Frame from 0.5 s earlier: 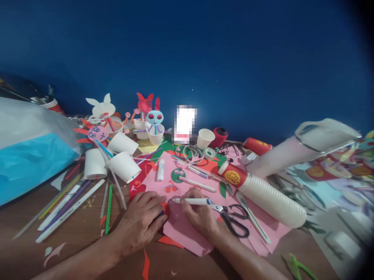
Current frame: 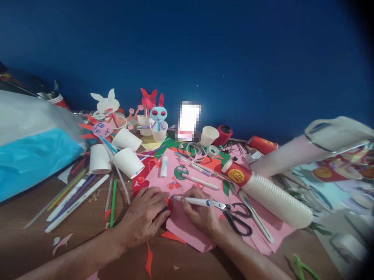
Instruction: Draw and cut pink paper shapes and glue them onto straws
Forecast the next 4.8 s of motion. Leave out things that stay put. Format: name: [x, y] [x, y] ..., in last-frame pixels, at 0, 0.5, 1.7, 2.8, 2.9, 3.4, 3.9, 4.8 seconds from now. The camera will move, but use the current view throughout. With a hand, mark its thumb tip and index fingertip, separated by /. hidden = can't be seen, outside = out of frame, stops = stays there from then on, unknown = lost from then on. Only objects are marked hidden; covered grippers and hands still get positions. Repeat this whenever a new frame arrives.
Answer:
white marker with blue end: [193, 201] [194, 203] [187, 205] [194, 205] [194, 205] [194, 206] [193, 206] [200, 205]
left hand: [168, 210]/[172, 205] [168, 210]/[168, 212] [168, 212]/[172, 205] [167, 211]/[173, 201] [167, 210]/[173, 203] [167, 211]/[173, 202] [167, 210]/[173, 202] [167, 210]/[167, 207]
right hand: [184, 198]/[183, 200] [190, 204]/[181, 189] [185, 204]/[175, 193] [183, 200]/[182, 204] [182, 201]/[182, 204] [184, 200]/[182, 203] [183, 201]/[181, 204] [198, 200]/[194, 206]

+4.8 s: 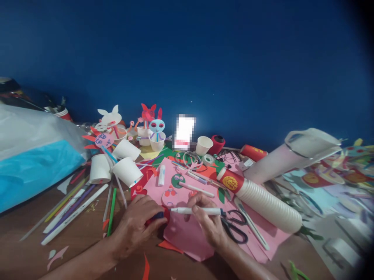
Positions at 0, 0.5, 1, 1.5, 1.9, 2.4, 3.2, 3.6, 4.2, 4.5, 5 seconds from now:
white marker with blue end: [196, 211] [201, 205] [198, 207] [199, 207] [198, 209] [191, 211] [189, 212] [189, 212] [192, 213] stops
left hand: [165, 218]/[165, 215] [163, 218]/[166, 215] [163, 219]/[168, 214] [165, 221]/[170, 212] [165, 220]/[170, 211] [165, 219]/[170, 211] [165, 219]/[171, 209] [164, 220]/[171, 210] [164, 219]/[169, 212] stops
right hand: [194, 206]/[190, 212] [196, 201]/[190, 199] [188, 204]/[189, 207] [187, 204]/[186, 205] [187, 206]/[187, 211] [182, 208]/[180, 212] [177, 208]/[178, 211] [179, 208]/[179, 213] [183, 209]/[182, 212] [185, 209]/[184, 212] [186, 208]/[185, 211]

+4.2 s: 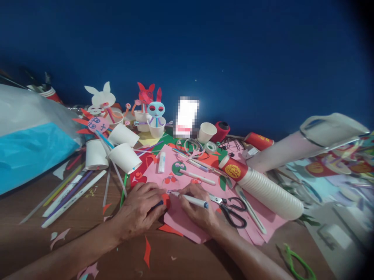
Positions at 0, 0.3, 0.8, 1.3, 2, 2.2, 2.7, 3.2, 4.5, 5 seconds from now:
white marker with blue end: [192, 200] [193, 199] [194, 199] [194, 191] [195, 194] [196, 194] [192, 188] [185, 201] [185, 229] [193, 242]
dark blue marker cap: [159, 204] [159, 204] [159, 204] [159, 203] [158, 203] [158, 202] [158, 203] [155, 196] [167, 233] [168, 251]
left hand: [164, 206]/[169, 198] [164, 205]/[168, 200] [164, 206]/[168, 199] [164, 205]/[169, 197] [162, 204]/[166, 199] [163, 204]/[165, 200] [163, 206]/[166, 202] [160, 201]/[166, 198] [163, 209]/[166, 208] [163, 205]/[160, 210]
right hand: [183, 196]/[182, 198] [185, 196]/[184, 199] [187, 195]/[185, 197] [188, 192]/[187, 182] [190, 197]/[185, 187] [189, 195]/[185, 187] [188, 197]/[180, 187] [192, 206]/[183, 204] [187, 212]/[184, 203] [195, 180]/[191, 178]

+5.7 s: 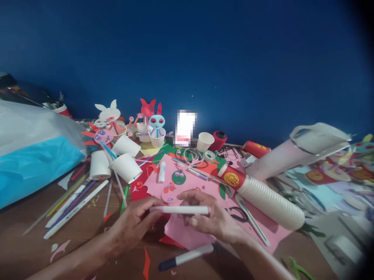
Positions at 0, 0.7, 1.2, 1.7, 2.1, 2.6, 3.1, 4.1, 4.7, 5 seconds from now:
white marker with pink end: [185, 210] [245, 202] [202, 186] [193, 196] [191, 199] stops
pink marker cap: [157, 209] [163, 249] [163, 216] [164, 221] [166, 220] hidden hidden hidden [165, 212] [162, 208]
left hand: [163, 211]/[167, 214] [167, 250]/[157, 264] [162, 218]/[169, 215] [164, 222]/[167, 224] [166, 220]/[168, 222] [167, 219]/[167, 223] [166, 220]/[167, 223] [165, 220]/[171, 217] [164, 214]/[172, 211] [162, 210]/[169, 206]
right hand: [184, 225]/[176, 202] [212, 206]/[213, 217] [191, 184]/[188, 187] [181, 194]/[180, 197] [180, 197]/[180, 201] [179, 199]/[179, 203] [180, 199]/[180, 202] [191, 193]/[182, 188] [201, 179]/[200, 175] [202, 178]/[201, 176]

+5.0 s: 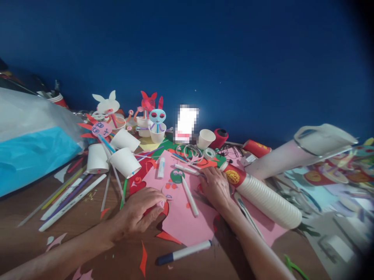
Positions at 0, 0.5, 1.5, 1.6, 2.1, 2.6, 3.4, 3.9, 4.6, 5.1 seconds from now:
pink marker cap: [161, 205] hidden hidden hidden hidden hidden [133, 195] hidden hidden hidden
white marker with lavender end: [189, 170] [179, 184] [193, 203] [188, 210] [174, 216] [203, 189] [225, 191] [194, 198] [190, 205] [192, 200]
lavender marker cap: [178, 166] [155, 184] [200, 173] [185, 181] [159, 215] [138, 214] [143, 190] hidden hidden hidden
left hand: [160, 206]/[168, 203] [152, 190]/[155, 194] [162, 206]/[167, 199] [161, 204]/[166, 197] [165, 219]/[162, 223] [131, 207]/[130, 223] [145, 181]/[145, 196] [147, 210]/[165, 195] [153, 213]/[167, 206] [153, 211]/[168, 203]
right hand: [201, 175]/[200, 173] [193, 185]/[191, 182] [194, 192]/[185, 201] [188, 198]/[180, 212] [174, 219]/[168, 221] [200, 190]/[192, 192] [225, 196]/[201, 175] [186, 192]/[177, 191] [177, 198]/[180, 201] [180, 194]/[180, 191]

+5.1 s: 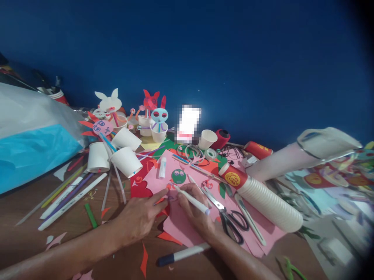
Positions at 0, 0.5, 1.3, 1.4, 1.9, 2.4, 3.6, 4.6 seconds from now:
right hand: [181, 195]/[181, 191] [179, 196]/[181, 198] [181, 197]/[183, 198] [182, 196]/[184, 200] [182, 195]/[185, 199] [179, 197]/[182, 203] stops

